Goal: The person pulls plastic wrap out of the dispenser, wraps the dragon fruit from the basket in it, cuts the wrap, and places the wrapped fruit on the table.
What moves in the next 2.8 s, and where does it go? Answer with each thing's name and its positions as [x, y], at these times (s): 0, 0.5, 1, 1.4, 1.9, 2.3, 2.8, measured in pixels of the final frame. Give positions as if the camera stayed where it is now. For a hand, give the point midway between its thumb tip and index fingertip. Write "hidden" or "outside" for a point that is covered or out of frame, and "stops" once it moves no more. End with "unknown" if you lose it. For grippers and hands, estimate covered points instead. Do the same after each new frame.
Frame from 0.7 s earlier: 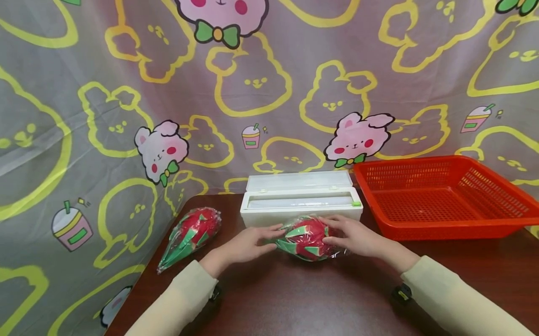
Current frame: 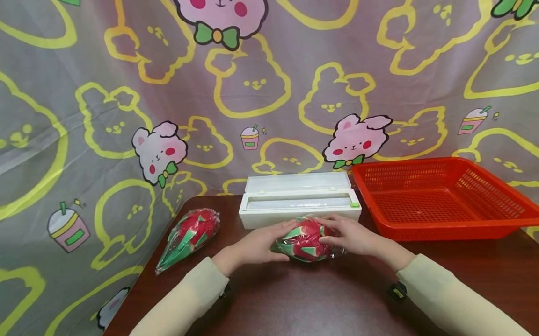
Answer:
left hand: [294, 241] [295, 244] [293, 246] [286, 246] [286, 247] [285, 246] [282, 236]
right hand: [316, 231] [314, 232] [325, 230] [337, 239] [326, 229] stops

